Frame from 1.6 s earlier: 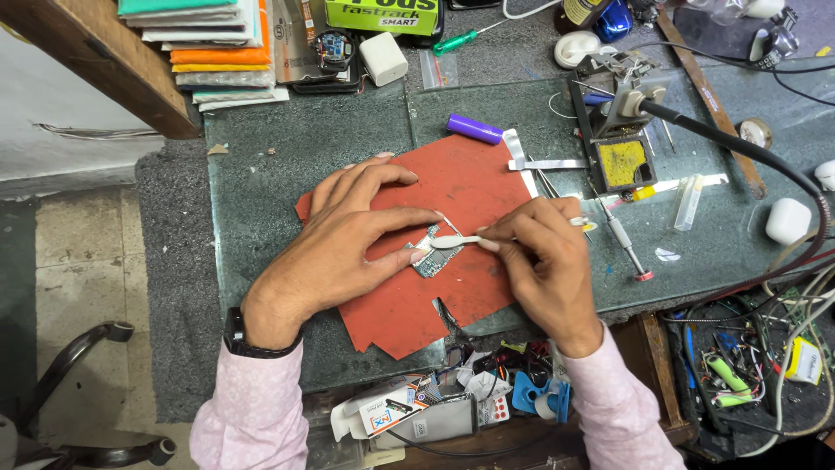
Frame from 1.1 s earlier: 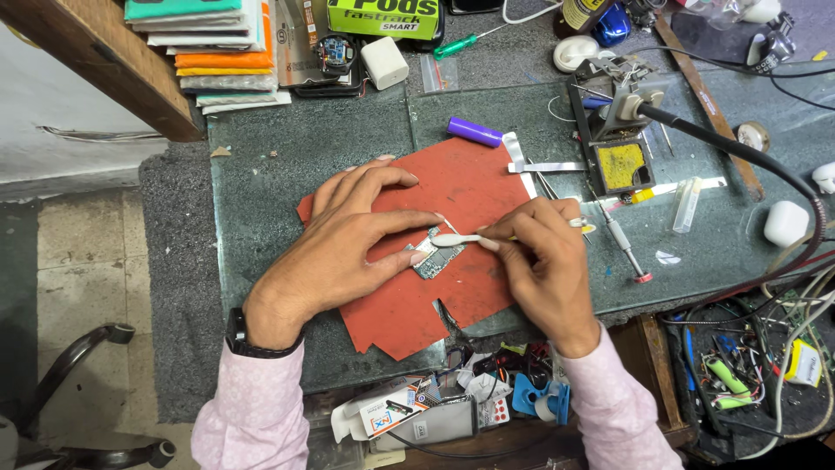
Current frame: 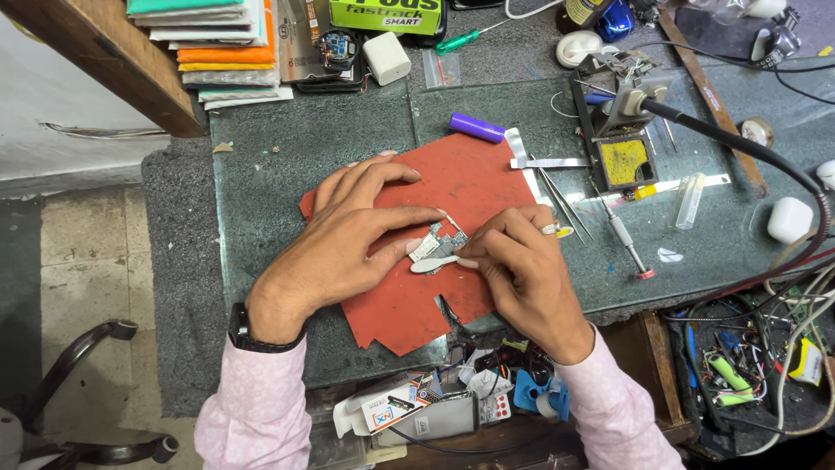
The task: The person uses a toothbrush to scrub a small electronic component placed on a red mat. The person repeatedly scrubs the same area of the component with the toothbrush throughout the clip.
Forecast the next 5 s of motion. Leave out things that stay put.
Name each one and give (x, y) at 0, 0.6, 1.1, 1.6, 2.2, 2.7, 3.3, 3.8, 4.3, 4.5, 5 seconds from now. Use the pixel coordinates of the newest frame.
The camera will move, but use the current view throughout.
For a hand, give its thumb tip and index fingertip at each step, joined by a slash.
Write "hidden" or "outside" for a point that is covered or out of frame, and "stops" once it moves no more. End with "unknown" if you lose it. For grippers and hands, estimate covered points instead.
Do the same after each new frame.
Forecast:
white and yellow toothbrush: (450, 260) (460, 254) (464, 255) (448, 268) (453, 265) (469, 250) (476, 243) (466, 240) (481, 239) (477, 231) (468, 239)
right hand: (486, 260)/(478, 253) (492, 252)/(478, 248) (487, 260)/(477, 256) (481, 259)/(471, 257) (482, 258)/(469, 253) (495, 251)/(480, 249) (502, 246)/(489, 244) (498, 240)/(489, 234) (497, 240)/(496, 236) (500, 236)/(500, 230) (487, 239)/(486, 236)

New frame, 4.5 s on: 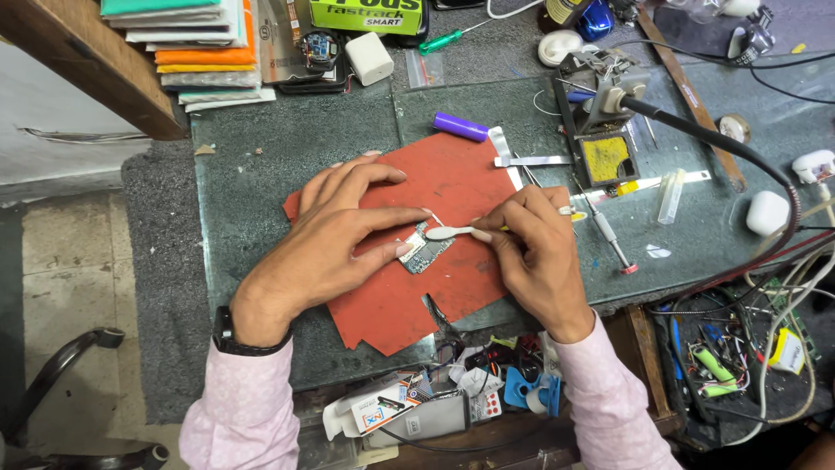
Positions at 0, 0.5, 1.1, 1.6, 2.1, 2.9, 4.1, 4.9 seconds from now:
white and yellow toothbrush: (466, 230) (456, 238) (458, 238) (441, 260) (458, 246) (481, 227) stops
left hand: (405, 251)/(421, 222) (402, 249)/(417, 220) (407, 251)/(419, 221) (406, 250)/(422, 220) (405, 251)/(419, 221) (416, 270)/(421, 217) (423, 270)/(426, 219) (424, 271)/(428, 216)
right hand: (488, 234)/(489, 229) (476, 238)/(474, 235) (471, 239)/(473, 236) (474, 259)/(462, 255) (483, 242)/(469, 237) (520, 63)/(543, 23) outside outside

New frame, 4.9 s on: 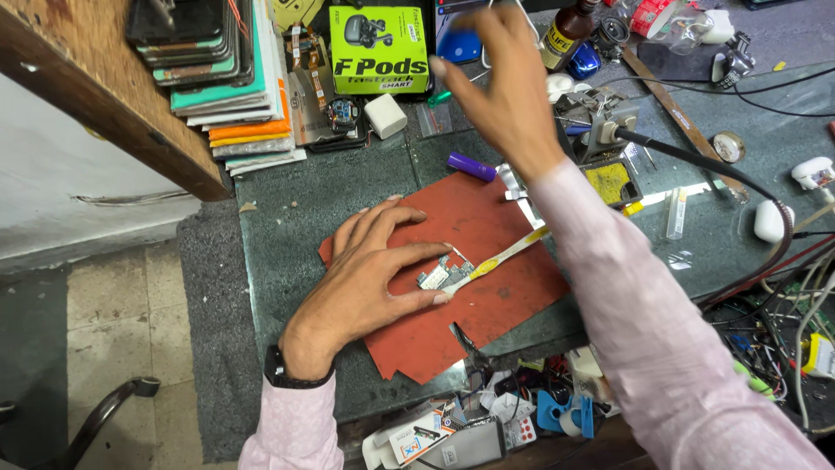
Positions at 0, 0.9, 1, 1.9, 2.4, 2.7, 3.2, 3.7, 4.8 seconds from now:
white and yellow toothbrush: (496, 261) (495, 264) (496, 261) (497, 253) (493, 248) (489, 254) (481, 257) (478, 259) (488, 256)
left hand: (443, 307)/(443, 255) (436, 291)/(450, 253) stops
right hand: (440, 69)/(464, 25) (512, 264)/(505, 254) (513, 263)/(509, 252) (516, 256)/(510, 245) (516, 252)/(500, 241) (511, 258)/(498, 248) (497, 261)/(493, 248) (491, 265)/(489, 252) (507, 260)/(501, 250)

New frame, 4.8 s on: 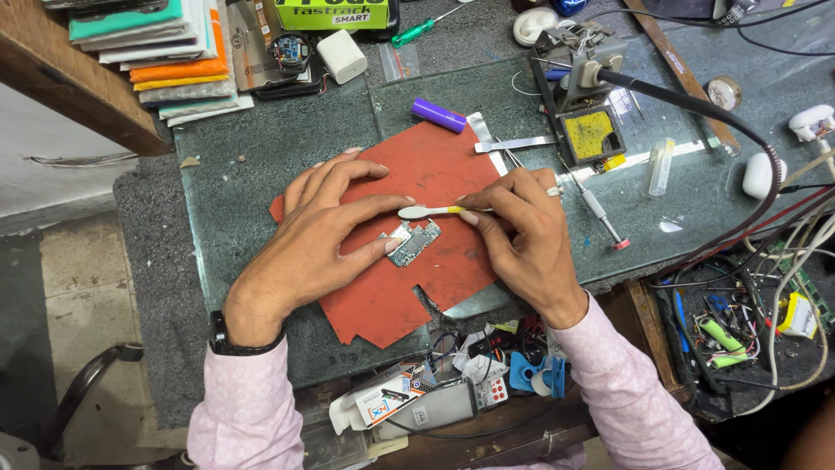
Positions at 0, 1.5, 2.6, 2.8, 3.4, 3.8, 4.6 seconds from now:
white and yellow toothbrush: (451, 210) (444, 217) (458, 230) (440, 243) (453, 235) (450, 224) (427, 247)
right hand: (473, 215)/(465, 203) (463, 222)/(459, 213) (478, 230)/(469, 224) (468, 243)/(460, 235) (472, 236)/(467, 231) (458, 226)/(464, 219) (452, 243)/(441, 243)

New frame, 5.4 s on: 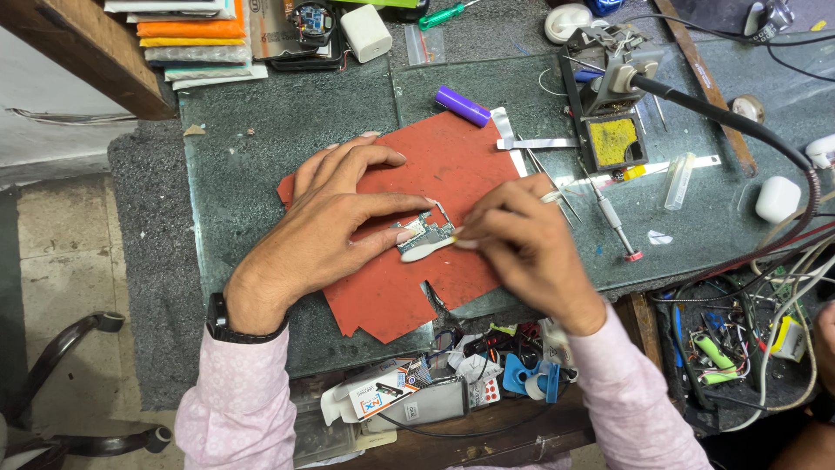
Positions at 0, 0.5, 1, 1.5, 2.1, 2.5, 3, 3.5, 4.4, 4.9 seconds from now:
white and yellow toothbrush: (447, 243) (449, 240) (450, 239) (448, 231) (444, 233) (443, 241) (443, 237) (457, 236) (465, 232) (462, 231)
right hand: (479, 238)/(467, 238) (475, 238)/(468, 238) (479, 234)/(472, 236) (476, 230)/(464, 230) (469, 235)/(463, 235) (464, 240)/(462, 237) (459, 242)/(464, 236) (469, 239)/(472, 233) (481, 233)/(485, 231) (481, 234)/(487, 230)

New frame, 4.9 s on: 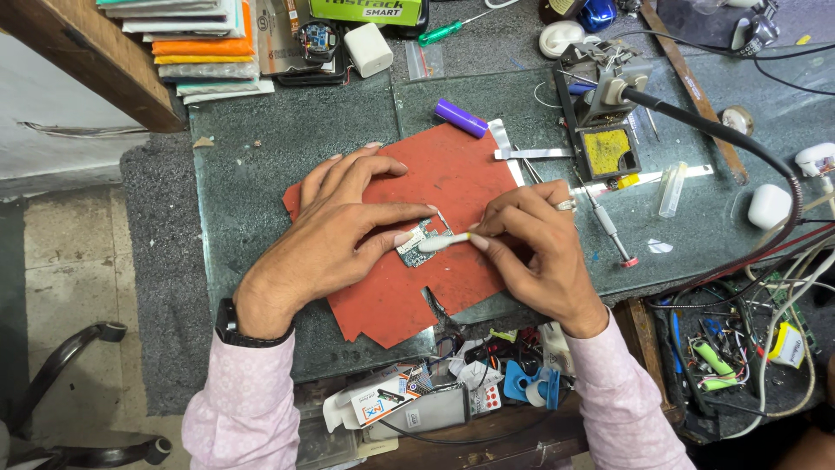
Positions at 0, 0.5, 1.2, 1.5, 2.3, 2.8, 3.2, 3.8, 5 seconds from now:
right hand: (482, 240)/(487, 237) (481, 235)/(491, 234) (482, 233)/(487, 227) (482, 236)/(488, 231) (481, 237)/(486, 231) (480, 239)/(484, 235) (485, 234)/(485, 230) (477, 237)/(480, 229) (469, 241)/(470, 237)

